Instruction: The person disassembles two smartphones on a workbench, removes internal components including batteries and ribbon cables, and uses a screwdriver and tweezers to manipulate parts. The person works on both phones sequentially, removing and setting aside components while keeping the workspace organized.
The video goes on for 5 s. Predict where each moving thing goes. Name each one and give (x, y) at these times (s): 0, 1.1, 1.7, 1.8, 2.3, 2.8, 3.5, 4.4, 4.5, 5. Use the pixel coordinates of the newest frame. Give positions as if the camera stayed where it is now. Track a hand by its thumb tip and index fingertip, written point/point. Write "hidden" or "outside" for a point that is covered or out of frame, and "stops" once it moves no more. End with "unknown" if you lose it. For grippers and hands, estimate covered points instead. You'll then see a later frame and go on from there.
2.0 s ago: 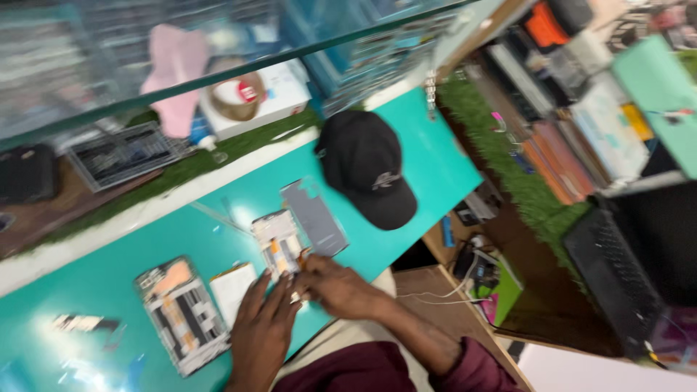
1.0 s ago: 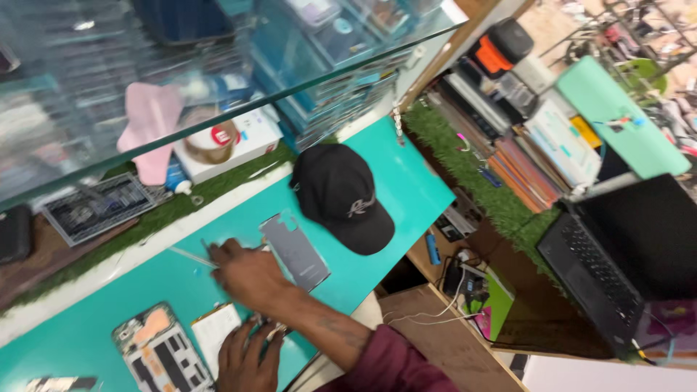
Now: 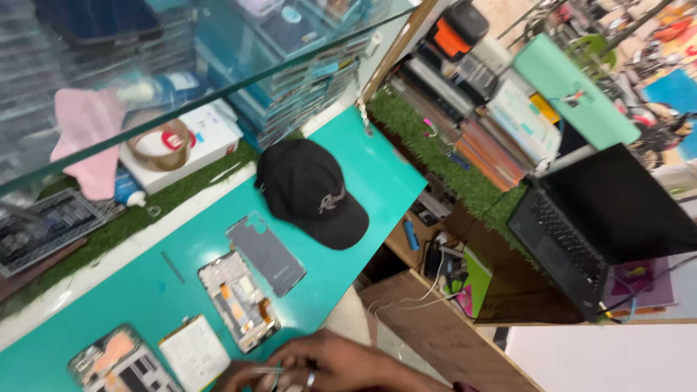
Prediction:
phone display frame without motherboard: (239, 301) (245, 296) (248, 297) (248, 298) (247, 299) (246, 299) (212, 289) (203, 292) stops
metal tweezers: (270, 371) (295, 322) (290, 321) (289, 321) (297, 315) (295, 315) (254, 313) (240, 325) (232, 330) (242, 324)
charging board with orange ribbon cable: (265, 311) (265, 311) (265, 311) (265, 311) (265, 311) (265, 311) (265, 311) (230, 343) (218, 357) (262, 329)
left hand: (277, 352)/(265, 328) (265, 356)/(255, 333) (257, 363)/(256, 336) (257, 359)/(254, 335) (261, 354)/(254, 337) (262, 353)/(254, 336) (220, 351)/(214, 332) (204, 360)/(198, 341) stops
right hand: (290, 382)/(276, 367) (310, 327)/(302, 320) (310, 327)/(304, 324) (316, 315)/(296, 314) (306, 319)/(296, 314) (311, 320)/(293, 315) (271, 316)/(252, 312) (256, 333)/(238, 321) (249, 340)/(231, 326) (246, 333)/(246, 324)

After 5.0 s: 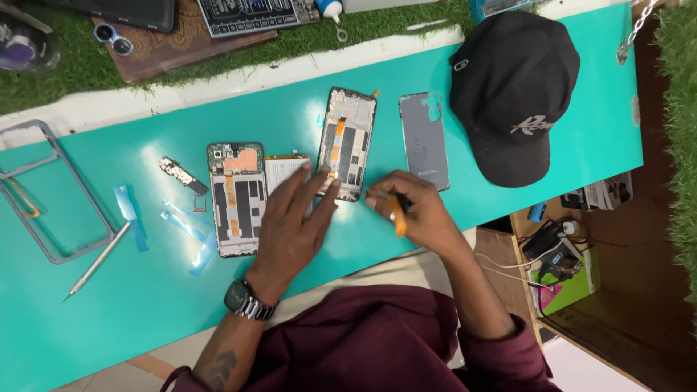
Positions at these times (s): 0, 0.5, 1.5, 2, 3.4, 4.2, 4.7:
phone display frame without motherboard: (345, 144) (345, 143) (348, 134) (348, 137) (365, 166) stops
metal tweezers: (379, 196) (391, 191) (417, 179) (400, 205) (420, 215) (409, 219) (411, 213)
charging board with orange ribbon cable: (396, 212) (349, 225) (364, 254) stops
left hand: (329, 208)/(335, 185) (329, 254)/(324, 243) (330, 218)/(344, 189) (341, 207)/(345, 184) (394, 235)/(403, 175) (386, 231)/(401, 169) (391, 235)/(398, 173)
right hand: (369, 203)/(371, 196) (382, 209)/(379, 180) (416, 202)/(418, 165) (400, 215)/(394, 191) (418, 227)/(413, 216) (402, 220)/(409, 204) (405, 215)/(410, 203)

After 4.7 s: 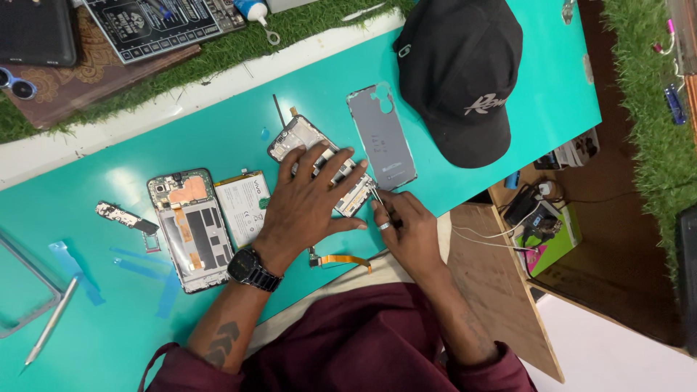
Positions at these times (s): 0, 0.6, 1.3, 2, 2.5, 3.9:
phone display frame without motherboard: (322, 168) (322, 167) (285, 165) (287, 166) (287, 166) (281, 190)
metal tweezers: (381, 205) (379, 209) (352, 174) (365, 195) (334, 217) (352, 288)
tiny round vibration motor: hidden hidden (340, 161) (325, 176) stops
left hand: (364, 231)/(361, 167) (362, 230)/(361, 167) (295, 228)/(314, 184) outside/(448, 368) (294, 244)/(289, 219) (217, 201)/(306, 156)
right hand: (376, 207)/(379, 194) (372, 212)/(375, 198) (353, 185)/(350, 171) (372, 208)/(351, 171) (346, 233)/(331, 214) (354, 309)/(343, 280)

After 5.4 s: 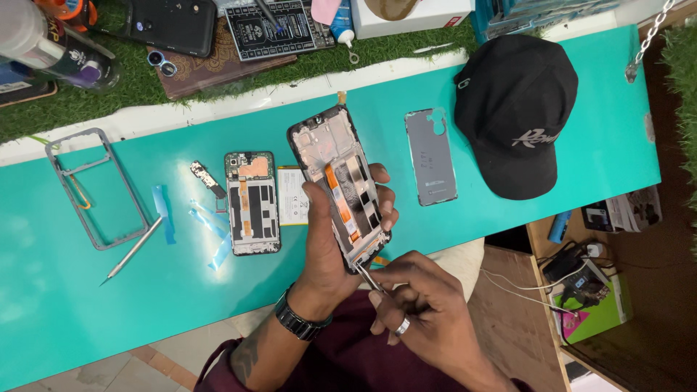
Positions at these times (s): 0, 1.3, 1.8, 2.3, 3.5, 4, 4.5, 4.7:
left hand: (300, 184)/(377, 170) (303, 184)/(362, 175) (305, 186)/(369, 177) (305, 184)/(367, 176) (294, 188)/(362, 172) (296, 187)/(364, 174) (299, 184)/(371, 172) (300, 186)/(366, 169)
right hand: (376, 300)/(370, 275) (376, 282)/(376, 266) (375, 288)/(371, 266) (374, 288)/(370, 267) (365, 297)/(363, 271) (363, 296)/(361, 273) (369, 287)/(371, 270) (372, 284)/(375, 268)

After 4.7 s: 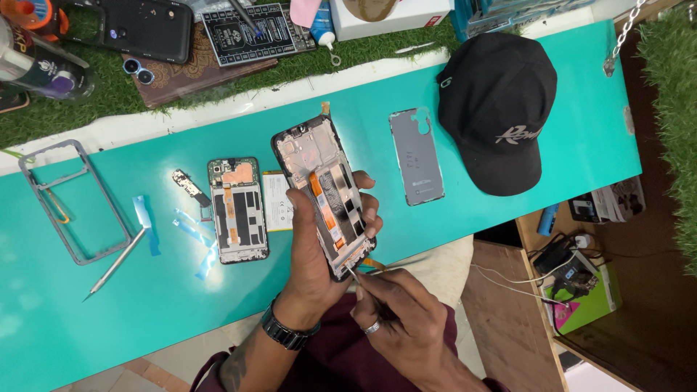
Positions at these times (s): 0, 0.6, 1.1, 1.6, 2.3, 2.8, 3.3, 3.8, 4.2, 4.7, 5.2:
phone display frame without motherboard: (323, 196) (316, 195) (316, 197) (317, 197) (311, 195) (312, 177) (321, 151) stops
metal tweezers: (363, 287) (364, 283) (364, 284) (366, 281) (387, 266) (417, 253) (408, 247) (383, 238) (384, 237) (373, 238) (374, 224)
small thin phone gasket strip: hidden hidden hidden hidden (378, 245) (411, 230) (391, 221) (367, 217) (368, 219) (370, 222) (347, 220)
left hand: (284, 191)/(350, 172) (275, 195)/(344, 168) (287, 205)/(357, 184) (288, 209)/(357, 182) (279, 207)/(340, 170) (286, 178)/(327, 154) (322, 162)/(279, 130) (332, 215)/(333, 209) (352, 263)/(354, 231) (360, 246)/(363, 224) (336, 227)/(345, 220)
right hand: (361, 286)/(364, 270) (364, 292)/(367, 272) (359, 288)/(360, 267) (364, 286)/(368, 269) (386, 277)/(389, 257) (416, 264)/(419, 248) (394, 255)/(397, 243) (372, 249)/(376, 236) (374, 261)/(380, 239) (372, 252)/(375, 233) (379, 237)/(381, 226)

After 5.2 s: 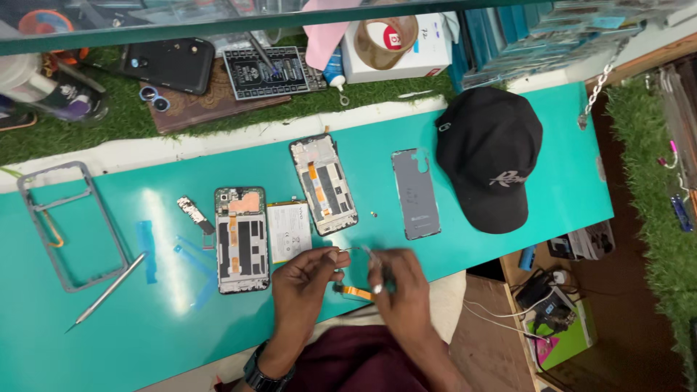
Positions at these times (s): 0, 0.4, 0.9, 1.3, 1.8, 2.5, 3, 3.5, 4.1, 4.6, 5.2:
metal tweezers: (371, 256) (393, 240) stops
small thin phone gasket strip: (342, 250) (335, 260) (314, 282) (298, 292) (300, 292) (298, 292) (295, 292) hidden hidden hidden hidden
left hand: (331, 257)/(339, 250) (330, 266)/(335, 256) (251, 311)/(230, 288) (271, 316)/(255, 297) (282, 312)/(268, 297) (282, 312)/(268, 298) (276, 326)/(279, 301) (277, 325)/(281, 301) stops
right hand: (373, 268)/(376, 257) (364, 269)/(359, 244) (331, 287)/(327, 282) (309, 297)/(311, 295) (311, 296)/(314, 293) (309, 296)/(312, 291) (311, 295)/(313, 293) (305, 296)/(311, 290) (306, 295)/(311, 289) (307, 296)/(310, 288) (321, 288)/(325, 283)

